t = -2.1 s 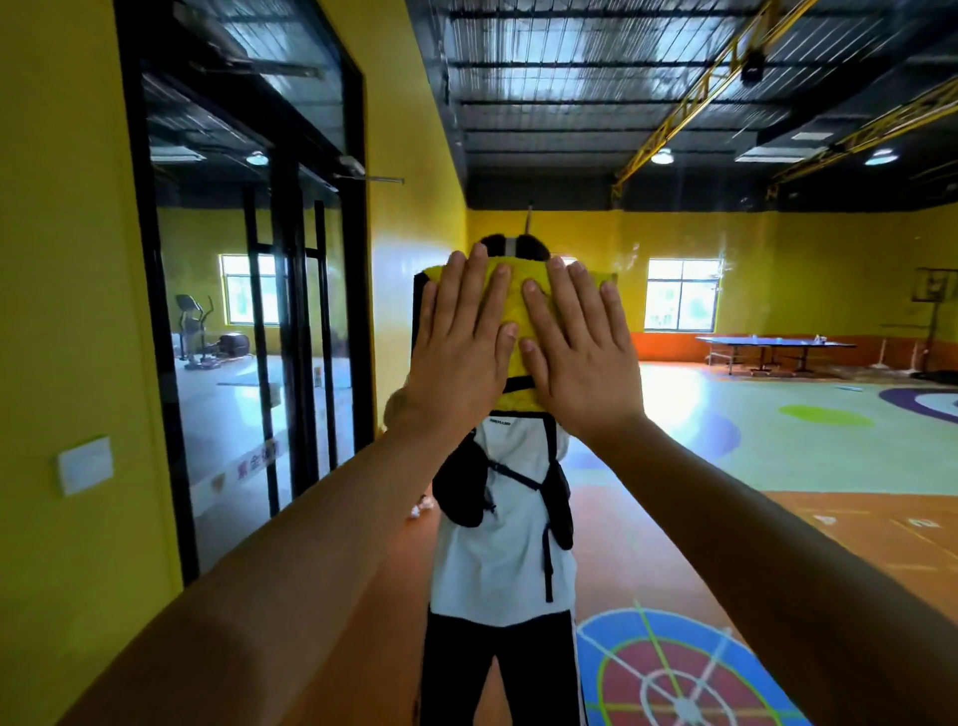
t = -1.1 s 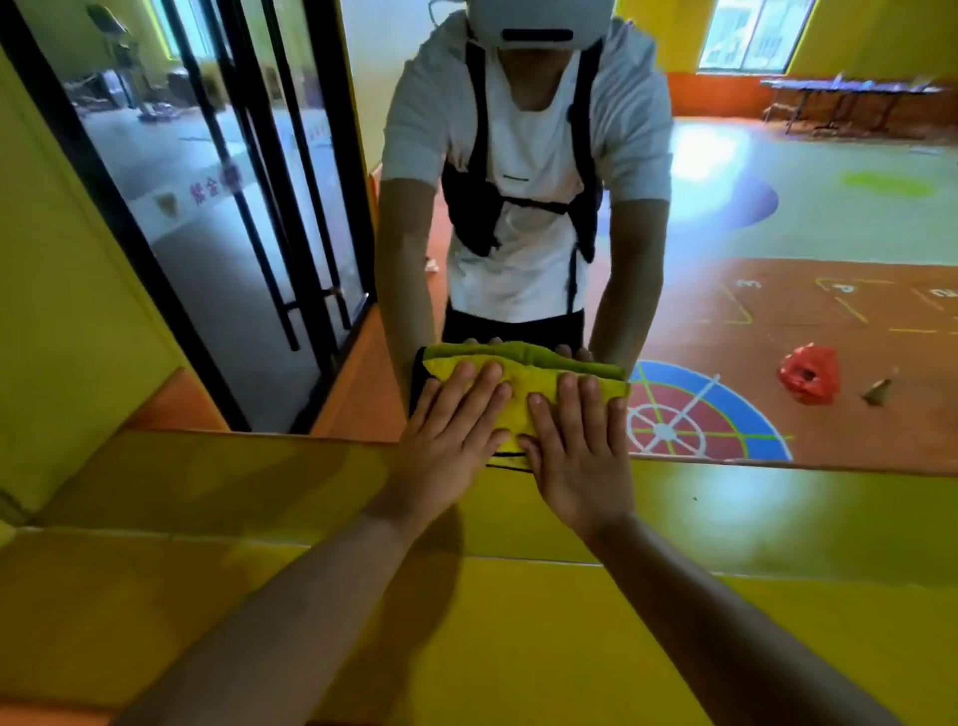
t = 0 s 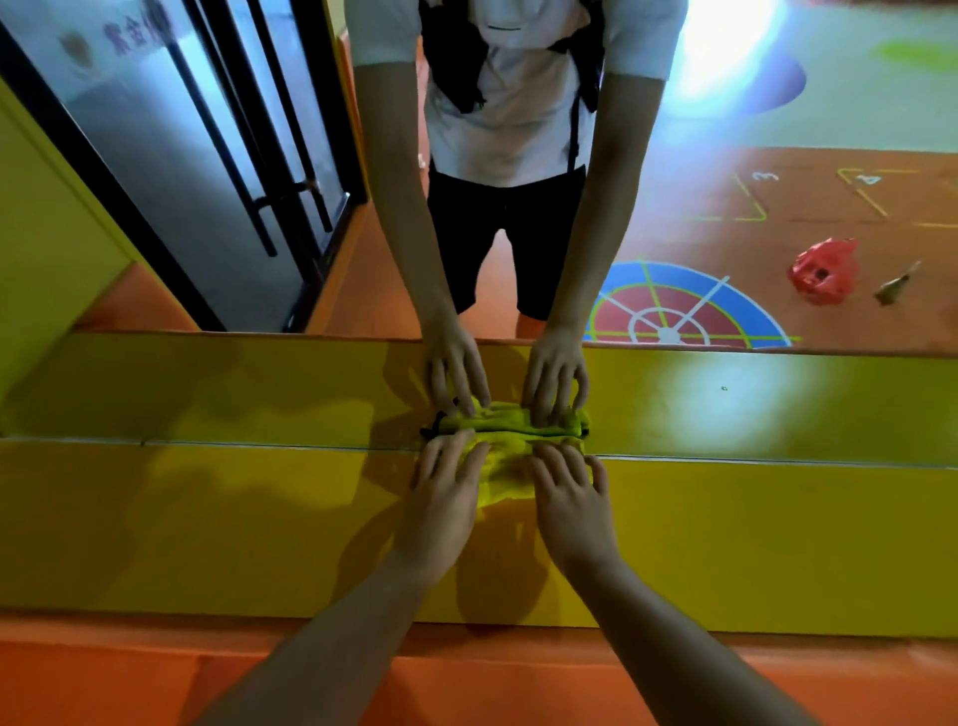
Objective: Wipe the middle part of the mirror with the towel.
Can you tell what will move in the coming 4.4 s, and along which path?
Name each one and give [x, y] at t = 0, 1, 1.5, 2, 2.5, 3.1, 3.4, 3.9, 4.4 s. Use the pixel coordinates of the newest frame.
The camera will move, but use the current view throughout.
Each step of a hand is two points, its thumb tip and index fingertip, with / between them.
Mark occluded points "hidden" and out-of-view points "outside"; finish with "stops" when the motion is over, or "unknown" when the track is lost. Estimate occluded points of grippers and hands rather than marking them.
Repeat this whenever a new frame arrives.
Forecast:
yellow towel with black trim: [506, 464] outside hidden hidden hidden hidden hidden outside [809, 194]
left hand: [471, 473]/[477, 444] outside unknown
right hand: [543, 487]/[538, 458] outside unknown

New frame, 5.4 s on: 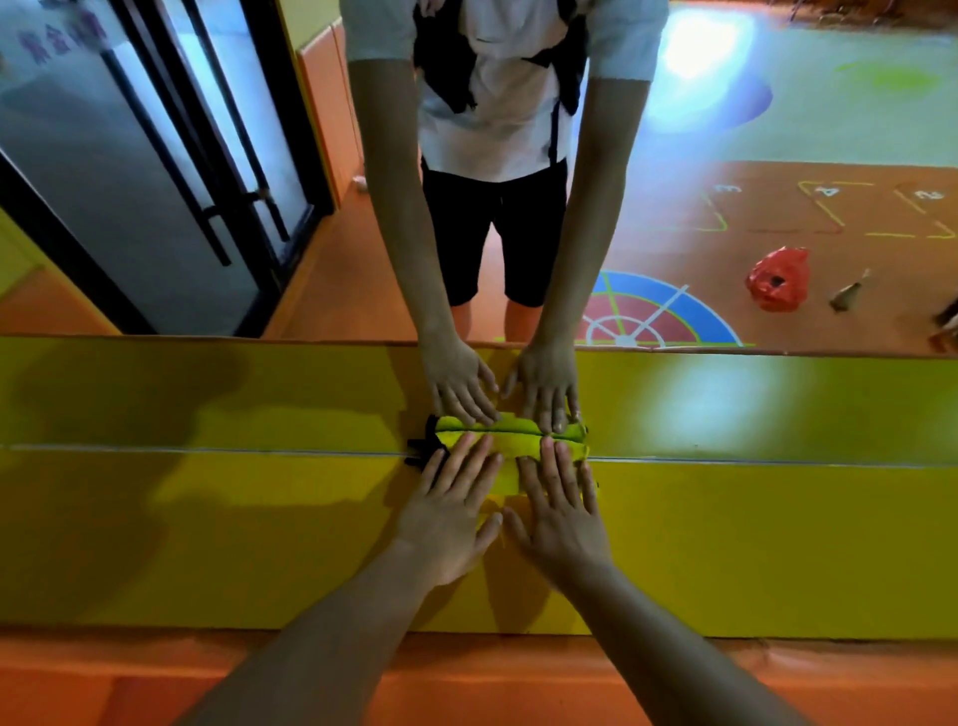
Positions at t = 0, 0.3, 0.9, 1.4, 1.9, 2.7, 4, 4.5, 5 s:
yellow towel with black trim: [510, 463] [509, 475] [522, 521] outside hidden hidden hidden outside [747, 258]
left hand: [500, 513]/[491, 455] [502, 511]/[494, 459] [496, 505]/[504, 485] unknown
right hand: [508, 507]/[531, 458] [509, 507]/[528, 469] [565, 532]/[554, 511] unknown

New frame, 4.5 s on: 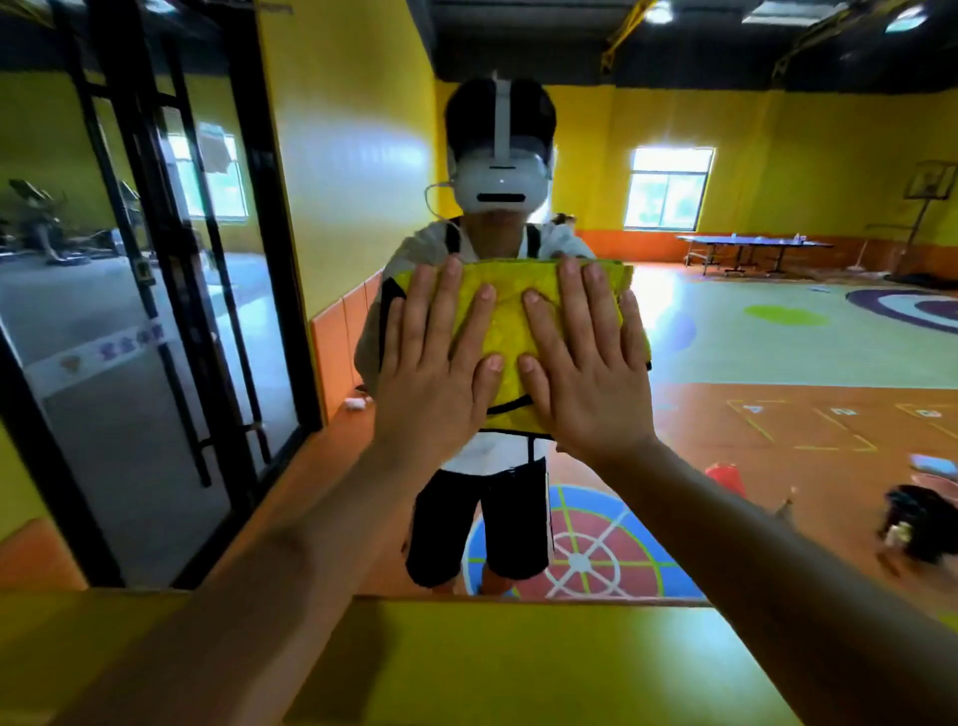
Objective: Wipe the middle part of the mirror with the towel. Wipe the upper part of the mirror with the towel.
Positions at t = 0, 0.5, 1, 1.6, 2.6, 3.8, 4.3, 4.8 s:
yellow towel with black trim: [512, 347] [490, 581] [493, 710] outside [624, 503] outside outside outside
left hand: [492, 351]/[476, 285] [484, 606]/[471, 557] outside/[470, 690] outside [583, 468]/[594, 460] outside outside outside
right hand: [529, 351]/[541, 288] [498, 604]/[504, 562] outside/[507, 691] outside [706, 493]/[704, 444] outside outside outside

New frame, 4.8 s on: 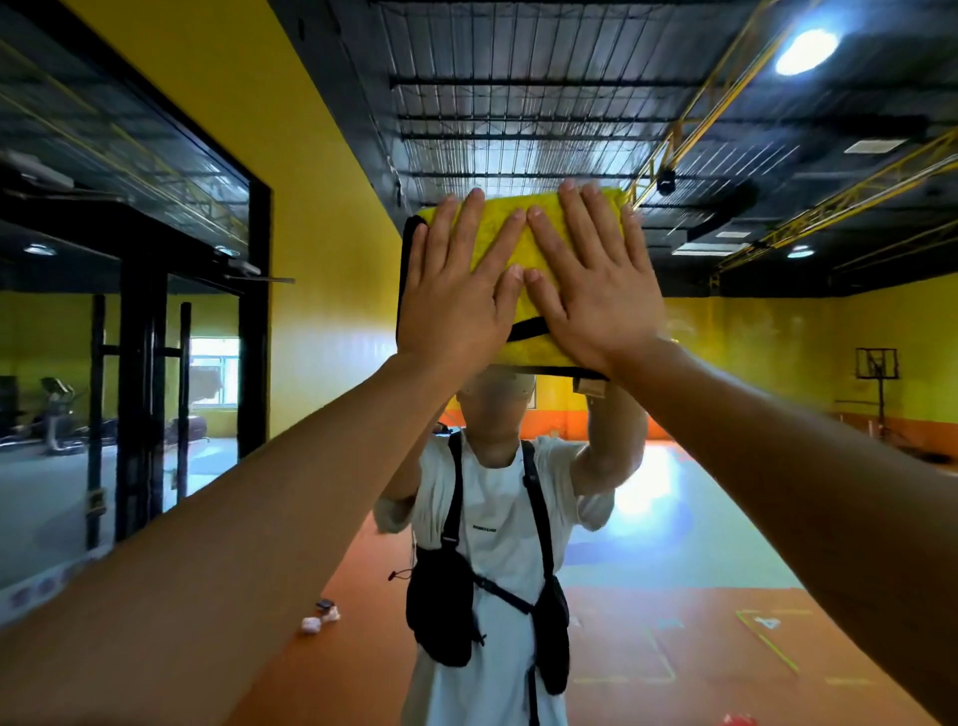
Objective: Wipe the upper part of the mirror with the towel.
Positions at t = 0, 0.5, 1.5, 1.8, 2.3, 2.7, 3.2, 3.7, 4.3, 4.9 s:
yellow towel with black trim: [522, 281] [519, 452] outside outside outside outside outside [705, 573] [712, 260] [708, 258]
left hand: [511, 268]/[507, 217] [509, 456]/[505, 399] outside outside outside outside outside [635, 525]/[658, 490] [668, 212]/[664, 209] [706, 231]/[691, 173]
right hand: [537, 269]/[545, 208] [537, 453]/[547, 391] outside outside outside outside outside [762, 542]/[748, 493] [753, 210]/[747, 197] [732, 230]/[738, 168]

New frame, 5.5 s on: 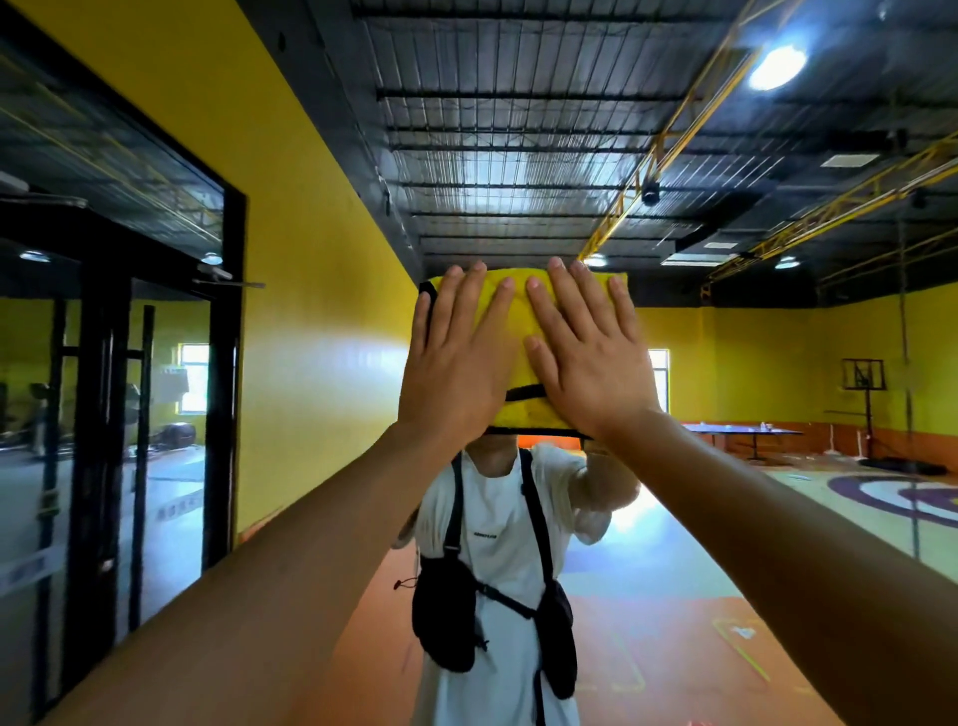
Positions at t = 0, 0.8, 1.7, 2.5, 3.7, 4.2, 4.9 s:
yellow towel with black trim: [522, 352] [514, 621] outside outside [707, 706] [721, 365] [697, 291]
left hand: [505, 340]/[497, 288] [503, 623]/[491, 558] outside outside [673, 645]/[651, 597] [648, 315]/[670, 291] [695, 255]/[682, 216]
right hand: [538, 337]/[546, 281] [522, 626]/[535, 560] outside outside [764, 681]/[744, 613] [780, 332]/[765, 280] [711, 268]/[728, 228]

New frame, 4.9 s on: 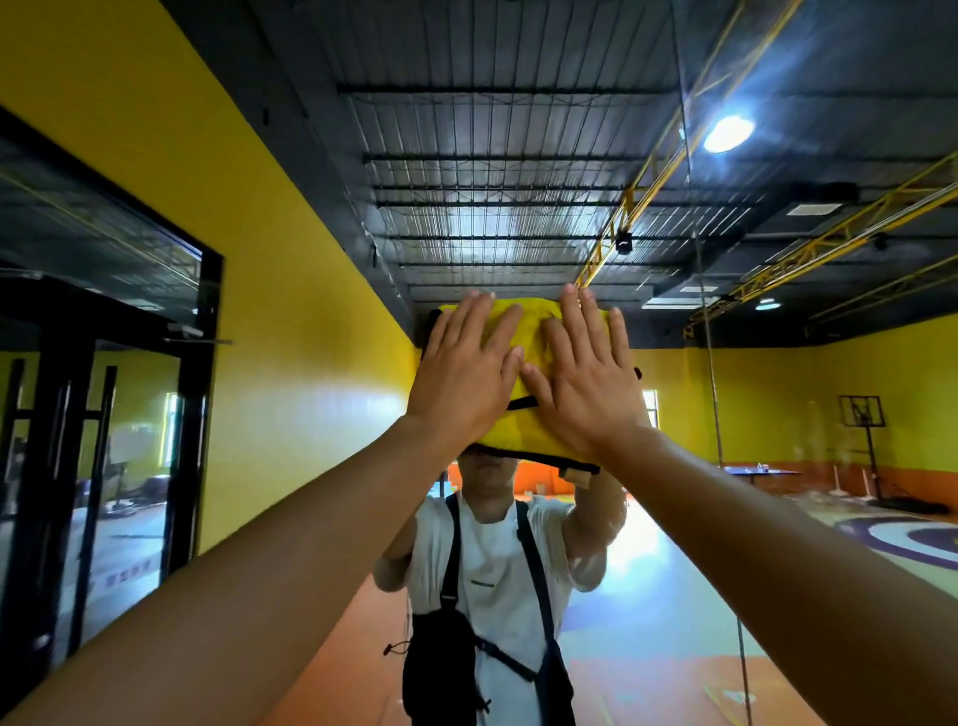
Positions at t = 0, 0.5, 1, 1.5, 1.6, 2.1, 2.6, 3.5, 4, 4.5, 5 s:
yellow towel with black trim: [524, 380] [525, 393] [535, 489] [540, 669] [539, 718] outside outside outside outside outside [662, 555]
left hand: [510, 350]/[507, 312] [508, 378]/[503, 332] [515, 473]/[509, 423] [515, 661]/[513, 601] [515, 704]/[513, 641] outside outside outside outside outside [586, 497]/[612, 489]
right hand: [531, 361]/[555, 320] [537, 379]/[538, 328] [547, 476]/[548, 424] [556, 666]/[550, 609] [555, 713]/[548, 652] outside outside outside outside outside [712, 502]/[683, 486]

